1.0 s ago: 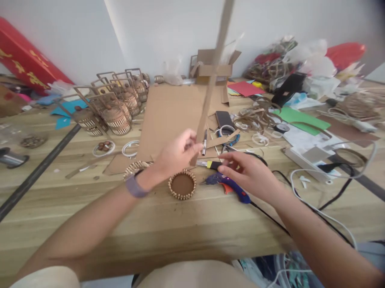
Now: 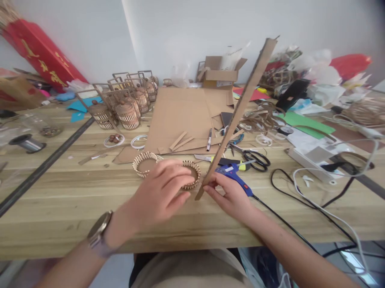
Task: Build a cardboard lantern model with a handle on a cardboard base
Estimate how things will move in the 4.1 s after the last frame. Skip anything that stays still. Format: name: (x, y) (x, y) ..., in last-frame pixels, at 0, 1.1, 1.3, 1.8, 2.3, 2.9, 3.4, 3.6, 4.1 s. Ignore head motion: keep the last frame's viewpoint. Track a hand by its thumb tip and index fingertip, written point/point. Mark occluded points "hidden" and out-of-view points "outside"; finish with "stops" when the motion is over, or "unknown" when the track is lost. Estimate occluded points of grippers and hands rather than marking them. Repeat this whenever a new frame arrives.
blue hot glue gun: (230, 174) (230, 174) (230, 174) (230, 174) (227, 172) (227, 181) (226, 190) (224, 194) (221, 195)
long cardboard strip: (236, 120) (203, 101) (201, 102) (209, 106) (202, 132) stops
left hand: (185, 194)/(191, 182) (183, 180)/(188, 180) (189, 184)/(189, 180) (189, 182)/(186, 182) stops
right hand: (205, 185)/(205, 189) (194, 172)/(195, 177) (194, 171)/(194, 176) (212, 138)/(211, 138) (235, 187)/(237, 183) (221, 191)/(221, 196) (217, 195)/(219, 204) (214, 198)/(216, 204) (210, 198)/(208, 198)

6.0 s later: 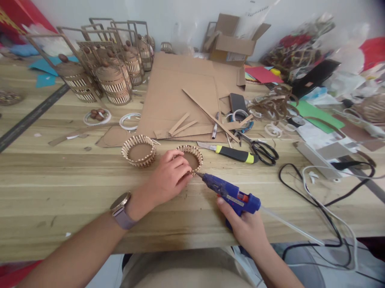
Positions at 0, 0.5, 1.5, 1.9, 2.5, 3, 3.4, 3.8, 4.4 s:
left hand: (192, 174)/(191, 174) (192, 173)/(191, 174) (191, 170)/(190, 173) (191, 169)/(189, 173) (189, 165)/(189, 173) stops

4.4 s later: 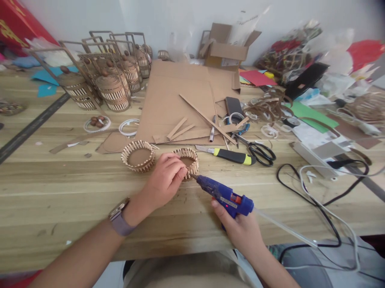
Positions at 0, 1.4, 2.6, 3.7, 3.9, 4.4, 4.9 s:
right hand: (213, 199)/(208, 198) (213, 201)/(208, 197) (213, 201)/(210, 198) (214, 201)/(212, 201) (214, 202)/(212, 203) (210, 204)/(210, 207) (212, 203)/(211, 204)

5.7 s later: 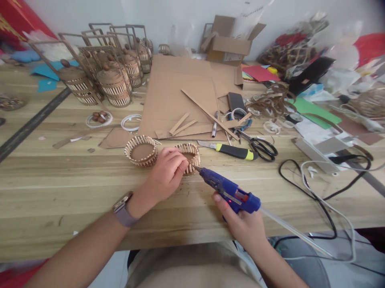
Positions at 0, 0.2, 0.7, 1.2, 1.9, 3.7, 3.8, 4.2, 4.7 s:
blue hot glue gun: (231, 192) (229, 191) (228, 190) (228, 190) (230, 193) (233, 197) (236, 193) (247, 178) (246, 171)

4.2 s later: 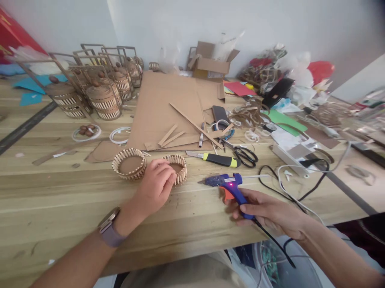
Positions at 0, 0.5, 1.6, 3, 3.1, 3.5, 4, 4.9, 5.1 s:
long cardboard strip: (196, 126) (198, 126) (215, 104) (214, 97) (213, 97) (207, 95) (194, 93) (118, 118) (114, 138)
left hand: (175, 174)/(176, 181) (178, 178)/(180, 182) (174, 183)/(175, 183) (181, 182)/(180, 179) (181, 182)/(180, 180) (183, 182)/(179, 182) (183, 181)/(180, 180) (175, 184)/(176, 181) (176, 184)/(177, 181)
right hand: (238, 207)/(226, 198) (222, 147)/(222, 148) (187, 175)/(184, 177) (183, 175)/(183, 177) (182, 176)/(183, 177) (181, 176)/(184, 178) (181, 176)/(183, 178) (212, 187)/(210, 185) (215, 189)/(213, 187)

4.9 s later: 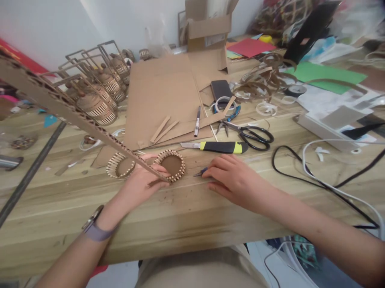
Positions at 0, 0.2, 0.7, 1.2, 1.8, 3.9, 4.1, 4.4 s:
blue hot glue gun: (208, 172) (208, 172) (208, 172) (225, 168) (251, 162) (206, 149) (204, 147) (208, 149)
long cardboard strip: (90, 126) (91, 147) (88, 147) (85, 173) (89, 182) (123, 219) (120, 219) (96, 206)
round slatted lantern body: (170, 166) (170, 166) (170, 167) (167, 164) (169, 153) (166, 152) (164, 151) (164, 148)
left hand: (167, 181)/(169, 178) (168, 181)/(170, 178) (166, 180)/(167, 180) (166, 179)/(163, 179) (170, 169)/(165, 171) (161, 172)/(167, 169) (160, 167)/(167, 168) (161, 162)/(166, 166)
right hand: (205, 182)/(204, 179) (207, 185)/(206, 182) (198, 197)/(202, 194) (229, 185)/(236, 179) (237, 184)/(242, 188) (209, 178)/(220, 195) (208, 175)/(220, 195) (211, 177)/(220, 196)

